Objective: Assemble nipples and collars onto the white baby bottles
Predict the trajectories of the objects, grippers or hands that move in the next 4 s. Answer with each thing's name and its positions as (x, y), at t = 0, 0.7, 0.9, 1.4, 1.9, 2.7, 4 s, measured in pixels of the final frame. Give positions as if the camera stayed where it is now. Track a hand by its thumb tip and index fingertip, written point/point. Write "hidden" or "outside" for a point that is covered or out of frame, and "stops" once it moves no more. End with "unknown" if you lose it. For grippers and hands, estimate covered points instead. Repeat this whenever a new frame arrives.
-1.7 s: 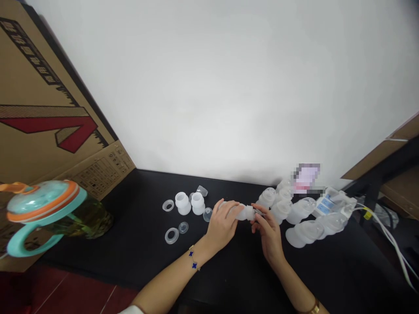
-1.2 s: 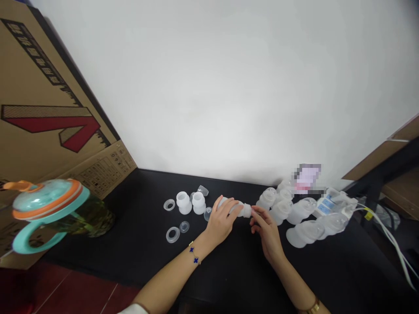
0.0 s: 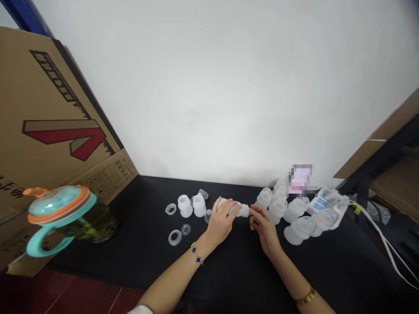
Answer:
left hand: (228, 213)/(241, 207) (229, 213)/(241, 206) (228, 213)/(241, 206) (228, 213)/(241, 206) (229, 212)/(241, 205) (231, 213)/(241, 205) (237, 220)/(244, 210)
right hand: (252, 210)/(252, 206) (251, 209)/(251, 206) (251, 210)/(251, 206) (250, 210)/(251, 206) (250, 210)/(249, 207) (251, 209)/(249, 211) (253, 210)/(254, 225)

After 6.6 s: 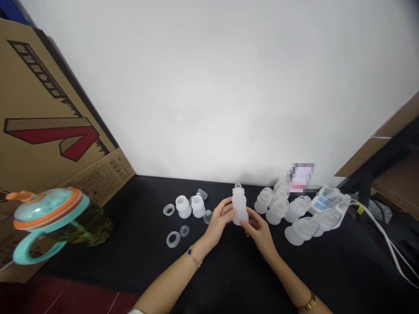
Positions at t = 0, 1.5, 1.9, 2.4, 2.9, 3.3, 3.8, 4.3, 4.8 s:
white baby bottle with collar and nipple: (240, 206) (244, 203) (245, 203) (248, 202) (247, 202) (247, 203) (246, 204) stops
clear plastic bottle cap: (208, 216) (217, 208) (221, 210) (228, 203) (219, 201) stops
left hand: (237, 210)/(236, 198) (220, 214)/(226, 209) (224, 214)/(224, 203) (229, 203)/(229, 194) (216, 193)/(223, 189) (213, 192)/(221, 196) (216, 193)/(226, 194) stops
right hand: (240, 220)/(241, 207) (246, 213)/(244, 208) (247, 214)/(245, 207) (250, 213)/(248, 205) (249, 214)/(247, 205) (249, 215)/(247, 205) (248, 216)/(247, 206) stops

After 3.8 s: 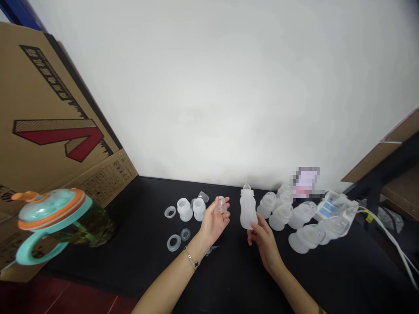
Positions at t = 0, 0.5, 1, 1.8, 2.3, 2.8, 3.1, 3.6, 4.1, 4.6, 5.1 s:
white baby bottle with collar and nipple: (248, 208) (247, 209) (246, 209) (246, 210) (247, 212) (244, 217) (245, 222) stops
clear plastic bottle cap: (221, 205) (222, 205) (222, 204) (223, 211) (227, 210) (229, 203) (225, 199) (225, 205) (229, 206) stops
left hand: (218, 196)/(228, 198) (218, 196)/(228, 196) (218, 196)/(227, 195) (209, 197)/(228, 197) (219, 204)/(230, 197) (229, 207)/(232, 201) (220, 199)/(230, 197) (229, 208)/(228, 198) (231, 209)/(232, 200) (233, 211)/(232, 198) (235, 213)/(235, 200)
right hand: (251, 221)/(249, 210) (250, 221)/(249, 210) (249, 222)/(248, 212) (249, 220)/(247, 212) (251, 222)/(249, 212) (256, 221)/(249, 215) (254, 221)/(250, 217) (253, 219)/(251, 220) (251, 219)/(251, 221) (251, 219)/(250, 220) (250, 219)/(248, 220)

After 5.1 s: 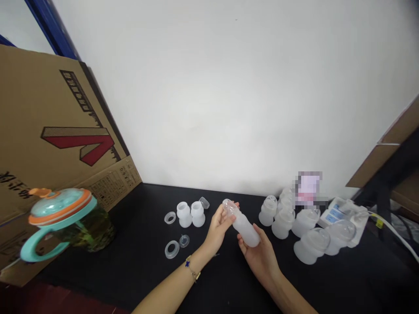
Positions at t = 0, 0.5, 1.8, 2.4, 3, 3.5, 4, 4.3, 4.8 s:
white baby bottle with collar and nipple: (244, 228) (239, 238) (240, 234) (240, 229) stops
left hand: (235, 215)/(234, 203) (235, 218)/(234, 203) (234, 213)/(232, 198) (236, 215)/(231, 200) (242, 225)/(227, 196) (244, 231)/(226, 196) stops
right hand: (251, 224)/(248, 226) (234, 243)/(231, 238) (232, 239)/(233, 234) (230, 242)/(235, 222) (231, 242)/(236, 220) (231, 246)/(239, 217) stops

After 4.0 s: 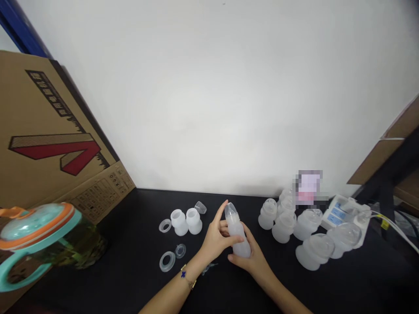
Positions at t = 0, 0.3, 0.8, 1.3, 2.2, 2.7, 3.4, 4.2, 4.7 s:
white baby bottle with collar and nipple: (238, 235) (238, 235) (238, 235) (237, 236) (235, 241) (234, 244) (235, 247) (238, 244) (237, 244)
clear plastic bottle cap: (231, 212) (231, 212) (231, 212) (231, 214) (223, 219) stops
left hand: (243, 239)/(225, 202) (243, 239)/(225, 202) (243, 239)/(225, 203) (243, 238)/(225, 204) (233, 223)/(226, 207) (230, 224)/(224, 217) (230, 226)/(224, 218) (231, 226)/(226, 210) (229, 224)/(225, 213)
right hand: (230, 255)/(237, 221) (230, 254)/(237, 222) (230, 254)/(237, 221) (230, 254)/(237, 222) (231, 265)/(229, 227) (232, 270)/(228, 230) (233, 273)/(229, 231) (236, 266)/(227, 232) (236, 267)/(226, 234)

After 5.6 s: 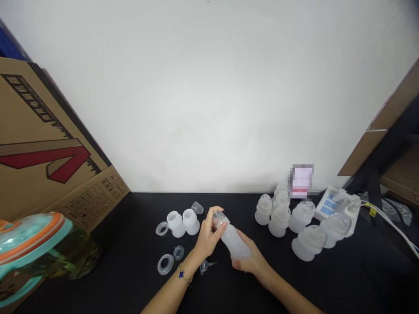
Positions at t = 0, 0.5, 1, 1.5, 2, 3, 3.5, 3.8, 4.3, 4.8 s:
white baby bottle with collar and nipple: (234, 241) (231, 242) (233, 244) (234, 245) (234, 245) (239, 238) (242, 233) (243, 230) stops
clear plastic bottle cap: (219, 219) (221, 221) (221, 224) (220, 226) (219, 226) (230, 213) (232, 209) (236, 207) (237, 205) (238, 209)
left hand: (225, 221)/(222, 211) (220, 211)/(220, 223) (219, 212)/(218, 225) (218, 213)/(219, 226) (217, 213)/(220, 226) (229, 220)/(238, 216) (236, 230)/(243, 220) (244, 242)/(245, 219) (243, 237)/(243, 213) (243, 242)/(240, 216)
right hand: (231, 262)/(226, 229) (232, 265)/(228, 233) (233, 267)/(229, 236) (233, 270)/(230, 239) (234, 270)/(229, 243) (232, 255)/(236, 223) (235, 252)/(238, 225) (234, 247)/(238, 228) (235, 243)/(239, 226) (234, 246)/(236, 223)

